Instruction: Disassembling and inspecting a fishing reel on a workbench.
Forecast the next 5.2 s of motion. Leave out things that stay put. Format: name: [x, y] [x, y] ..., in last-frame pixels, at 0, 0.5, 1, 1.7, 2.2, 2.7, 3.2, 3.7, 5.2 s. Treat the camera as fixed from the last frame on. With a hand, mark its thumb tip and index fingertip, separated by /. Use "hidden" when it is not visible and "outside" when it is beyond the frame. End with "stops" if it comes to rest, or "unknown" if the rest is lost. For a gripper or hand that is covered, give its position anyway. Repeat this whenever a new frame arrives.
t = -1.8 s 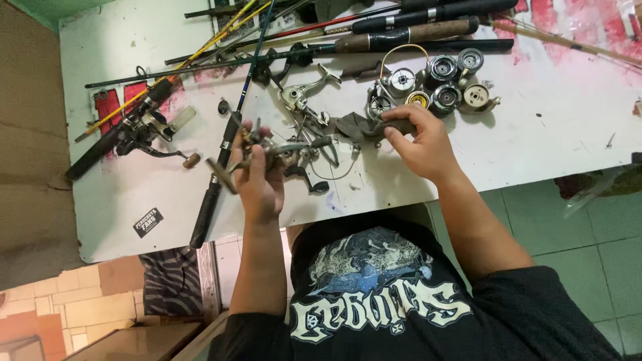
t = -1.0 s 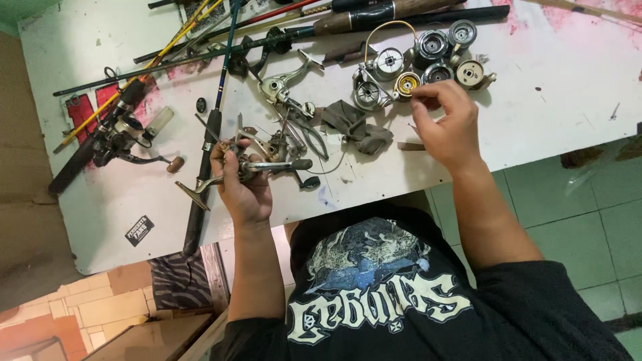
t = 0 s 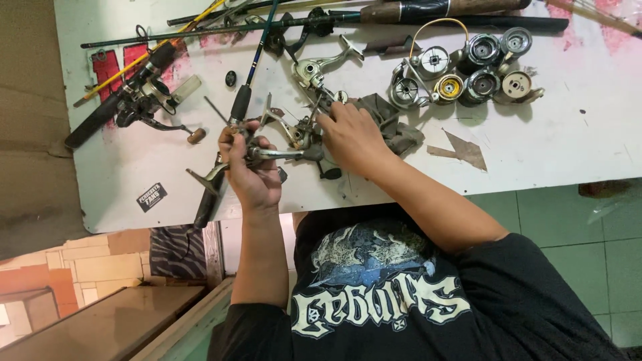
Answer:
silver reel body with crank handle: [242, 150] [276, 139] [290, 121] [319, 118] [274, 127] [282, 132] [307, 134] [316, 129] [332, 142]
metal tweezers: [316, 108] [372, 114] [386, 102] [377, 108] [419, 66] [376, 117] [495, 72] [421, 56] [494, 62]
reel rotor with gold bail wire: [433, 61] [433, 61] [433, 61] [433, 61] [433, 61] [433, 61] [433, 61] [439, 61] [404, 81]
left hand: [233, 136]/[231, 129] [265, 129]/[268, 109] [270, 101]/[297, 100] [301, 102]/[302, 94] [258, 117]/[256, 104] [267, 123]/[268, 108] [298, 124]/[295, 104] [310, 125]/[307, 102] [345, 132]/[348, 121]
right hand: [328, 131]/[325, 122] [393, 117]/[386, 112] [412, 116]/[402, 115] [383, 130]/[362, 126] [406, 97]/[398, 83] [375, 126]/[378, 115] [483, 83]/[487, 72] [438, 78]/[441, 46] [426, 82]/[425, 84]

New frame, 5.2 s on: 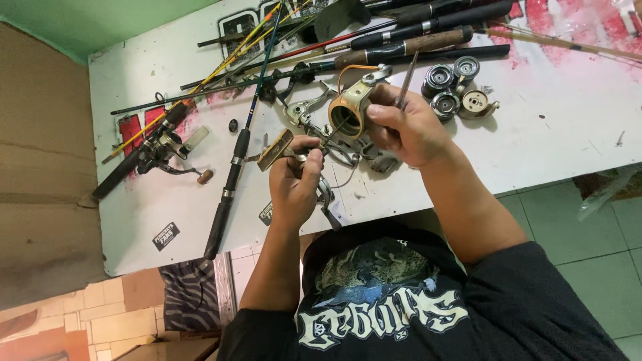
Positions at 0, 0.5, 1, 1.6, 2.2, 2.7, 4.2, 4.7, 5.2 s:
silver reel body with crank handle: [306, 165] [303, 161] [295, 157] [293, 168] [295, 159] [294, 167] [305, 168] [317, 167] [317, 174]
metal tweezers: [406, 84] [373, 119] [344, 149] [340, 151] [338, 158] [348, 154] [352, 165] [360, 159] [361, 167]
reel rotor with gold bail wire: [352, 108] [341, 130] [316, 153] [310, 155] [311, 154] [316, 160] [317, 160] [327, 156] [327, 166]
left hand: [315, 156]/[318, 147] [316, 153]/[320, 144] [304, 163]/[300, 133] [323, 169]/[307, 139] [316, 159]/[308, 135] [303, 164]/[304, 149] [311, 167]/[309, 142] [296, 165]/[332, 162] [302, 158]/[332, 167]
right hand: [370, 107]/[370, 109] [340, 144]/[336, 129] [324, 171]/[318, 133] [324, 171]/[323, 139] [323, 179]/[319, 144] [337, 176]/[325, 140] [315, 184]/[323, 145] [317, 181]/[322, 145] [324, 187]/[317, 154]

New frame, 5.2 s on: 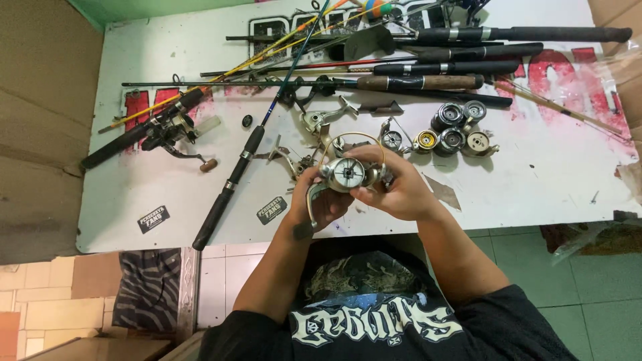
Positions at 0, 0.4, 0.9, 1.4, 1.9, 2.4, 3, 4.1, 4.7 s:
silver reel body with crank handle: [329, 180] [327, 176] [325, 186] [321, 178] [321, 182] [322, 185] [320, 177] [311, 177] [306, 181]
metal tweezers: [387, 178] [393, 168] [387, 175] [382, 182] [386, 184] hidden hidden [392, 157] [368, 155]
reel rotor with gold bail wire: [348, 173] [349, 167] [347, 174] [338, 172] [341, 179] [346, 190] [342, 169] [322, 165] [316, 170]
left hand: [317, 163]/[345, 177] [320, 160]/[340, 174] [324, 162]/[340, 155] [316, 166]/[329, 156] [315, 165]/[333, 160] [321, 170]/[337, 164] [307, 172]/[321, 155] [300, 160]/[318, 159] [296, 165]/[309, 154]
right hand: [348, 192]/[348, 159] [344, 190]/[347, 150] [335, 197]/[341, 154] [342, 199]/[346, 153] [349, 199]/[352, 160] [341, 202]/[343, 168] [330, 185]/[353, 155] [361, 177]/[367, 138] [370, 168]/[376, 164]

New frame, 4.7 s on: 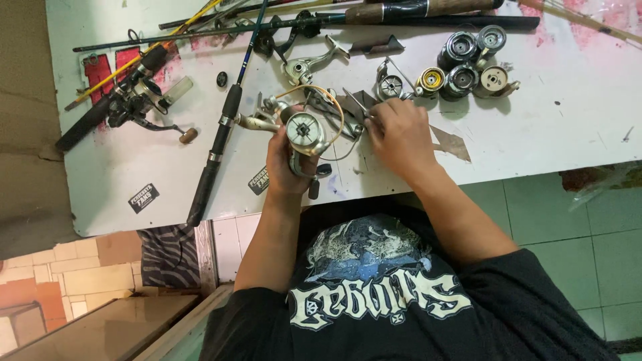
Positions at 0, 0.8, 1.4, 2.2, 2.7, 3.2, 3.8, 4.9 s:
silver reel body with crank handle: [294, 143] [301, 142] [297, 141] [298, 143] [306, 129] [318, 128] [303, 147] [295, 135]
reel rotor with gold bail wire: [304, 130] [324, 145] [325, 147] [325, 149] [334, 127] [343, 122] [329, 143] [323, 140]
left hand: [280, 127]/[295, 111] [293, 137]/[311, 119] [297, 134]/[311, 120] [294, 132]/[315, 119] [303, 130]/[315, 111] [328, 128]/[330, 102] [312, 152]/[307, 110] [273, 137]/[300, 109]
right hand: [366, 121]/[373, 116] [308, 163]/[341, 95] [319, 159]/[341, 92] [322, 165]/[328, 104] [327, 148]/[348, 75] [338, 146]/[365, 73] [316, 162]/[318, 121] [317, 157]/[308, 118]

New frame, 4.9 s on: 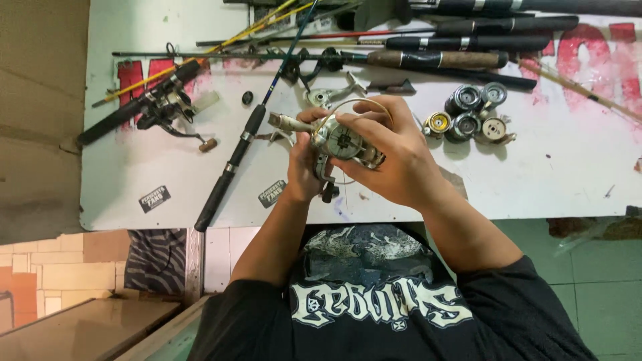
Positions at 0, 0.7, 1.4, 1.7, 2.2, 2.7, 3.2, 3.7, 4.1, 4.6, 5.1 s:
silver reel body with crank handle: [314, 135] [311, 134] [304, 131] [306, 128] [303, 129] [305, 146] [306, 149] [299, 142] [297, 142] [297, 142] [292, 149]
metal tweezers: hidden [382, 139] [368, 138] [379, 118] [369, 131] [369, 133] [371, 136] [365, 133] [361, 133] stops
reel rotor with gold bail wire: [343, 140] [318, 118] [312, 112] [314, 109] [309, 105] [309, 122] [310, 125] [306, 122] [302, 121] [302, 123] [299, 129]
left hand: [295, 134]/[322, 113] [283, 114]/[323, 110] [274, 112]/[303, 96] [276, 114]/[317, 102] [283, 102]/[320, 104] [283, 114]/[313, 106] [287, 113]/[309, 101] [293, 116]/[299, 98] [299, 123]/[302, 102] [309, 124]/[307, 102] [312, 132]/[306, 106]
right hand: [337, 153]/[337, 113] [378, 110]/[395, 73] [384, 161]/[381, 132] [399, 141]/[389, 121] [394, 152]/[385, 138] [388, 149]/[378, 139] [388, 151]/[379, 141] [385, 145]/[375, 146] [378, 147]/[369, 143] [381, 144]/[370, 145] [383, 144]/[372, 145]

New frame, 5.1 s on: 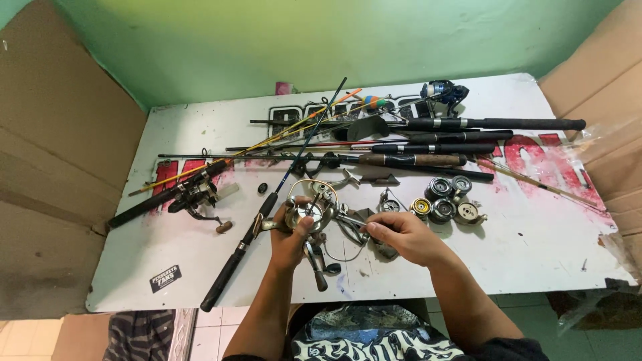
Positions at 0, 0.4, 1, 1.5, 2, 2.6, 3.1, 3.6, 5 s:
silver reel body with crank handle: [301, 230] [302, 227] [302, 225] [305, 228] [309, 231] [313, 233] [315, 234] [318, 237] [320, 237]
reel rotor with gold bail wire: [307, 215] [306, 211] [306, 209] [309, 212] [313, 214] [318, 218] [319, 219] [323, 221] [326, 222]
left hand: [317, 216]/[312, 199] [310, 209]/[309, 196] [309, 205]/[311, 194] [308, 207]/[310, 199] [314, 210]/[315, 200] [321, 214]/[321, 203] [320, 215]/[321, 204] [326, 217]/[324, 206] [328, 220]/[328, 208]

